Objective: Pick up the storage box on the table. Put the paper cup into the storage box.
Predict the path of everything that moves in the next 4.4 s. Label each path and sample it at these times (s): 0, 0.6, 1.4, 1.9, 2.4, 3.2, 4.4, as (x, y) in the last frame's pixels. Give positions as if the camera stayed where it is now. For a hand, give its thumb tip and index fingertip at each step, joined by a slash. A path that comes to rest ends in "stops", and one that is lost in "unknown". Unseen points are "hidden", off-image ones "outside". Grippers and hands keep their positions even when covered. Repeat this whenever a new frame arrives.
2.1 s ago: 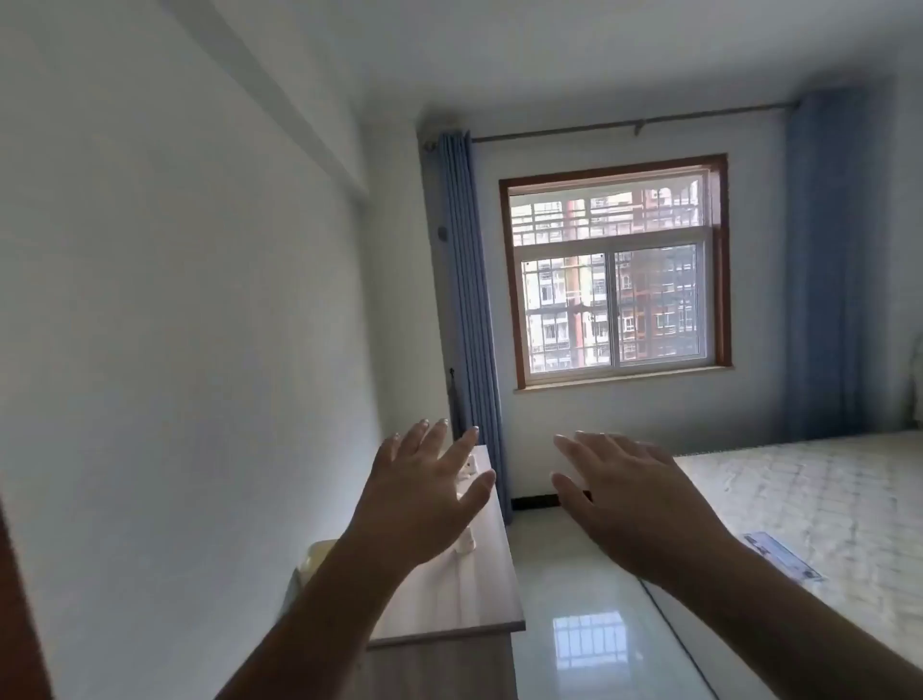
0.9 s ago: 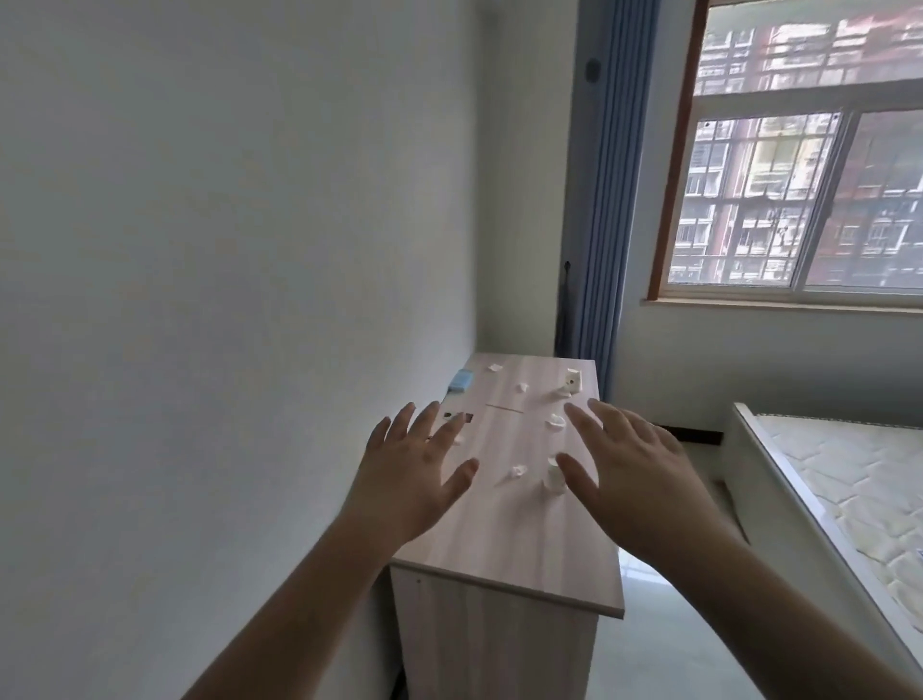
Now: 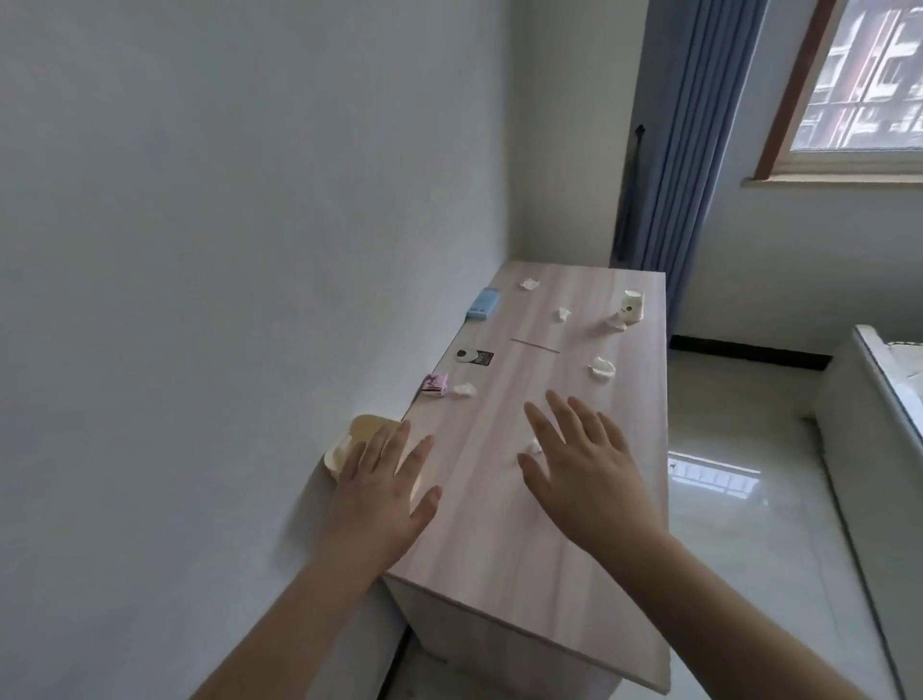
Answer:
cream square storage box: (358, 447) (358, 447) (367, 454) (368, 455) (416, 467) (576, 523) (735, 553)
left hand: (438, 482)/(429, 430) (324, 485)/(316, 463) (321, 477)/(334, 482) (317, 458)/(349, 459) (377, 461)/(390, 470) (534, 508)/(539, 503) (689, 525)/(685, 529)
right hand: (519, 452)/(531, 399) (381, 438)/(390, 405) (402, 421)/(409, 425) (404, 443)/(391, 434) (453, 457)/(444, 448) (634, 535)/(615, 510) (844, 552)/(807, 529)

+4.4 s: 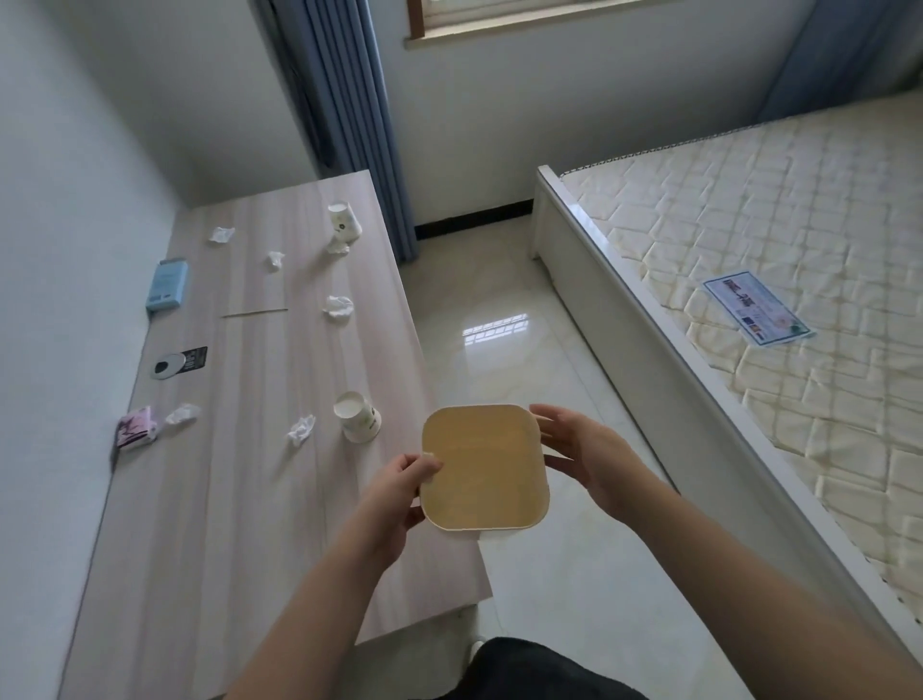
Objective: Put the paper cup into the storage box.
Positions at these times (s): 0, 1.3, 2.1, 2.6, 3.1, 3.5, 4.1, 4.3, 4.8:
cream square storage box: (485, 468) (511, 385) (372, 458) (358, 453) (349, 465) (350, 473) (335, 485) (334, 494) (323, 506)
white flower-print paper cup: (356, 417) (356, 417) (356, 417) (356, 417) (361, 421) (309, 395) (281, 397) (290, 423) (321, 454)
left hand: (441, 464)/(442, 465) (483, 394)/(475, 401) (354, 492)/(350, 496) (354, 488)/(351, 490) (355, 499)/(353, 499) (354, 507)/(352, 511) (336, 520)/(331, 533) (330, 530)/(325, 541) (319, 530)/(315, 543)
right hand: (557, 417)/(529, 409) (591, 300)/(572, 308) (383, 340)/(372, 351) (326, 381)/(318, 393) (358, 401)/(331, 418) (304, 372)/(313, 377) (316, 403)/(284, 420) (325, 426)/(274, 434) (335, 459)/(238, 447)

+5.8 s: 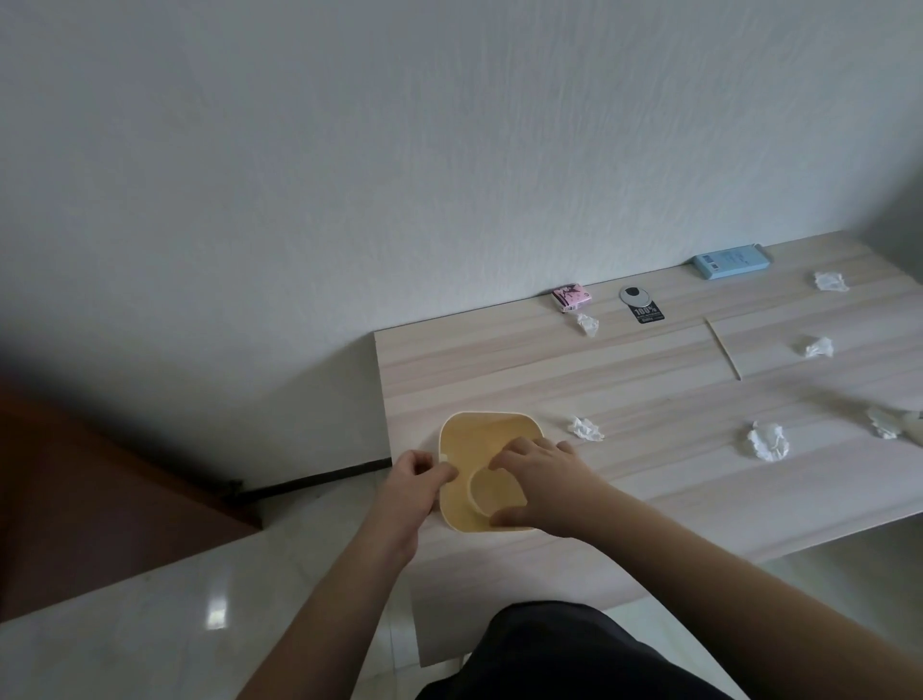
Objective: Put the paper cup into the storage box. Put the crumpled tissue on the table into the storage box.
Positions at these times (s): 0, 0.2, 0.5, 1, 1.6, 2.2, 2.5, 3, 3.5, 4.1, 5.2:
cream square storage box: (487, 469) (485, 470) (491, 473) (510, 436) (540, 429) (628, 414) (674, 412) (680, 424) (663, 429) (656, 436) (614, 454)
white flower-print paper cup: (492, 492) (486, 497) (491, 498) (526, 450) (563, 441) (649, 428) (695, 425) (699, 437) (682, 442) (677, 449) (633, 475)
crumpled white tissue: (586, 429) (586, 429) (585, 428) (585, 426) (589, 460) (707, 431) (763, 447) hidden hidden hidden hidden
large crumpled white tissue: (767, 440) (767, 440) (767, 440) (767, 440) (767, 440) (767, 440) (767, 440) (754, 450) (746, 430) (774, 416) hidden
left hand: (454, 468)/(445, 466) (451, 467)/(443, 464) (451, 467)/(445, 464) (474, 439)/(467, 442) (509, 438)/(506, 436) (594, 420)/(593, 414) (641, 410)/(638, 404) (655, 418)/(640, 417) (631, 428)/(628, 420) (625, 437)/(621, 428) (593, 458)/(578, 453)
right hand: (489, 516)/(488, 459) (484, 500)/(484, 465) (544, 443)/(539, 422) (604, 424)/(592, 411) (614, 449)/(595, 442) (723, 418)/(726, 417) (763, 433)/(766, 433) (762, 455)/(750, 429) (755, 431)/(755, 413) (781, 401)/(772, 418) (631, 424)/(611, 406)

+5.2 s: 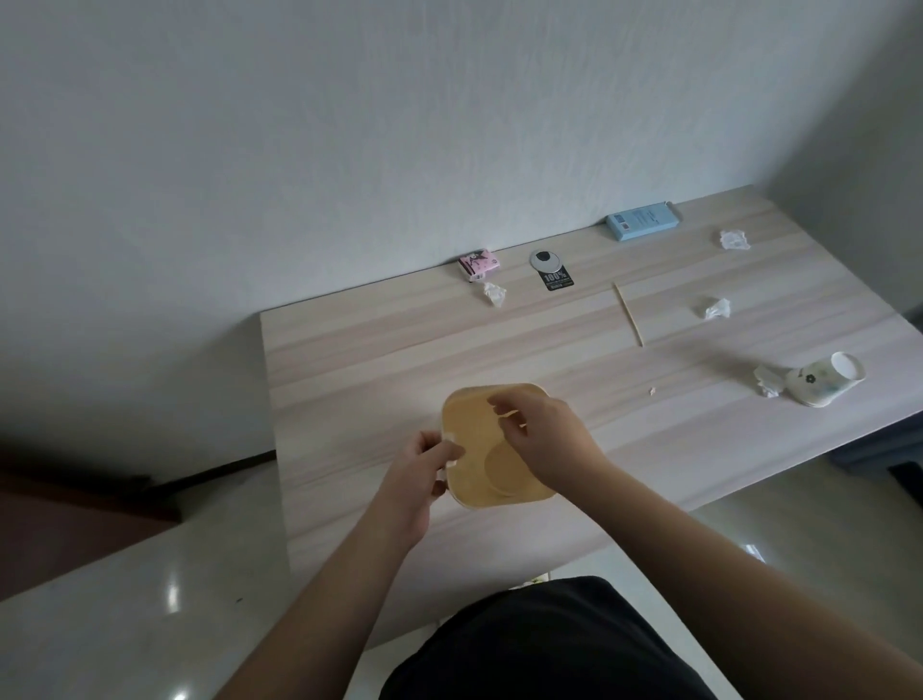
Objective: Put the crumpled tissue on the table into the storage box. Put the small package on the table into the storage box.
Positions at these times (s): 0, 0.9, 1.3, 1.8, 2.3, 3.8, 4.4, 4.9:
cream square storage box: (490, 446) (486, 354) (479, 329) (479, 318) (480, 310) (480, 337) (526, 362) (518, 413)
white flower-print paper cup: (506, 469) (501, 369) (495, 341) (493, 328) (498, 317) (494, 342) (538, 377) (519, 414)
small crumpled white tissue: (493, 293) (493, 293) (493, 293) (511, 265) (458, 306) hidden hidden hidden
small pink package: (479, 263) (479, 263) (479, 263) (479, 263) (479, 263) (520, 347) (568, 334) (493, 415)
left hand: (466, 454)/(456, 446) (455, 369)/(446, 363) (450, 344)/(443, 339) (457, 330)/(446, 332) (462, 318)/(451, 321) (459, 348)/(448, 349) (502, 369)/(491, 370) (493, 395)/(472, 413)
right hand: (507, 414)/(489, 394) (528, 297)/(521, 286) (504, 317)/(488, 293) (502, 259)/(492, 259) (481, 269)/(469, 267) (517, 344)/(515, 328) (576, 313)/(576, 304) (507, 394)/(504, 387)

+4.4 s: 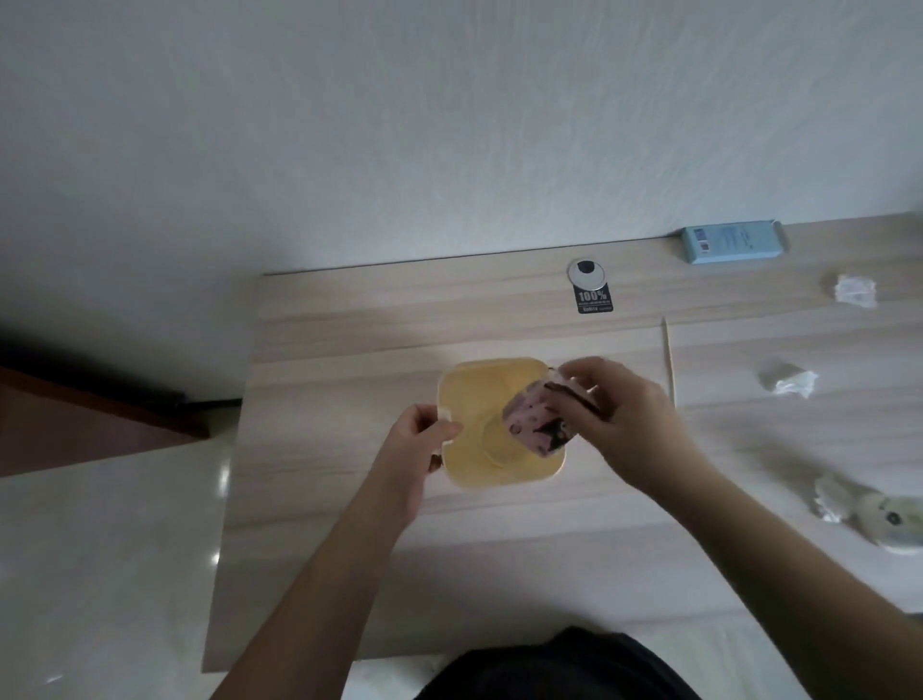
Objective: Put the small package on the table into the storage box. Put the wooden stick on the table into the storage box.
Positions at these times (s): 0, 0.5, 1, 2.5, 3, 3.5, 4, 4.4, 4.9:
cream square storage box: (495, 423) (442, 505) (399, 519) (608, 481) (616, 464) (609, 443) (596, 458) (597, 460) (583, 464)
white flower-print paper cup: (503, 445) (457, 495) (398, 559) (621, 509) (630, 490) (627, 467) (614, 481) (612, 486) (592, 491)
small pink package: (542, 414) (421, 493) (388, 482) (615, 459) (620, 442) (611, 421) (597, 434) (595, 439) (575, 444)
thin wooden stick: (669, 362) (669, 362) (669, 362) (669, 362) (669, 362) (669, 362) (652, 359) (673, 355) (678, 483)
left hand: (460, 427)/(453, 420) (407, 485)/(400, 480) (358, 499)/(365, 496) (567, 466)/(559, 464) (578, 456)/(570, 452) (569, 441)/(563, 437) (557, 460)/(550, 452) (557, 461)/(548, 453) (540, 458)/(531, 457)
right hand: (552, 396)/(554, 385) (439, 476)/(444, 461) (435, 502)/(419, 505) (680, 479)/(675, 469) (671, 469)/(674, 471) (684, 390)/(681, 393) (695, 397)/(685, 395) (712, 396)/(706, 411) (732, 496)/(730, 501)

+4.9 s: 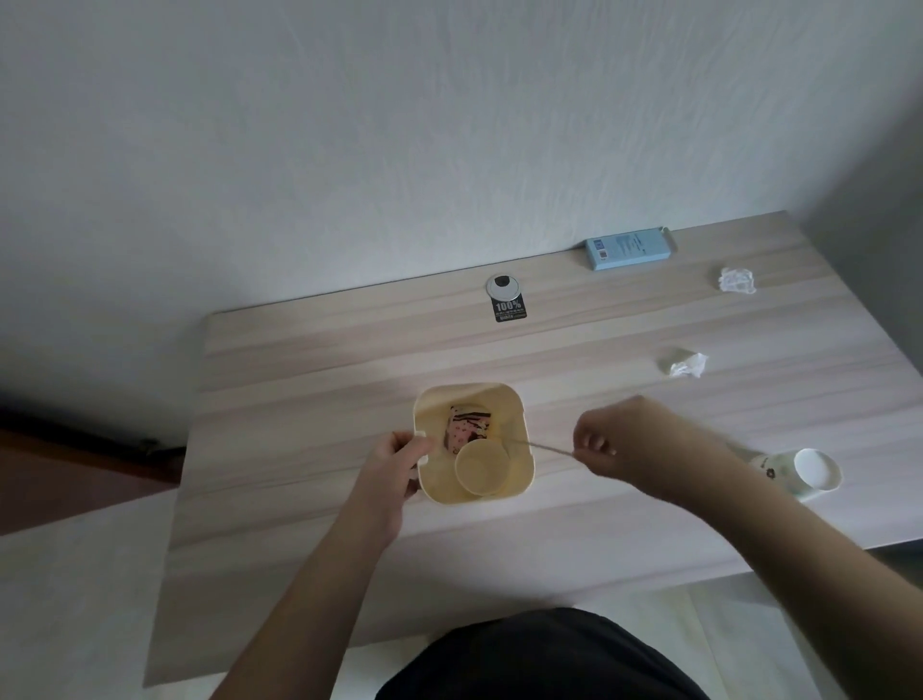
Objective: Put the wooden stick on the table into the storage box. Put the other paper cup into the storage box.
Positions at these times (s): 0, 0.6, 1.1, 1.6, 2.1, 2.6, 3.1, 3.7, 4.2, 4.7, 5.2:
cream square storage box: (473, 443) (448, 469) (420, 467) (426, 469) (424, 467) (431, 468) (500, 489) (669, 556) (743, 582) (723, 501) (703, 450)
white flower-print paper cup: (482, 466) (416, 490) (420, 490) (430, 500) (434, 496) (434, 495) (501, 518) (669, 590) (748, 619) (729, 533) (711, 475)
small pink package: (467, 427) (440, 445) (411, 445) (418, 444) (412, 452) (428, 451) (503, 472) (678, 538) (750, 563) (728, 483) (708, 432)
thin wooden stick: (545, 447) (463, 500) (475, 494) (408, 486) (392, 487) (397, 485) (464, 492) (633, 545) (704, 576) (681, 507) (668, 456)
left hand: (433, 440)/(428, 441) (411, 465)/(401, 461) (381, 464)/(378, 456) (391, 463)/(385, 459) (387, 463)/(385, 457) (390, 462)/(384, 456) (461, 471)/(451, 463) (632, 531)/(611, 512) (701, 560)/(681, 543) (681, 484)/(668, 478) (665, 437)/(652, 433)
right hand: (576, 449)/(577, 454) (503, 472)/(504, 488) (530, 472)/(525, 488) (424, 461)/(426, 463) (412, 419)/(417, 431) (445, 415)/(444, 413) (578, 491)/(594, 461) (815, 608)/(837, 570) outside (861, 535)/(878, 487) (800, 490)/(788, 433)

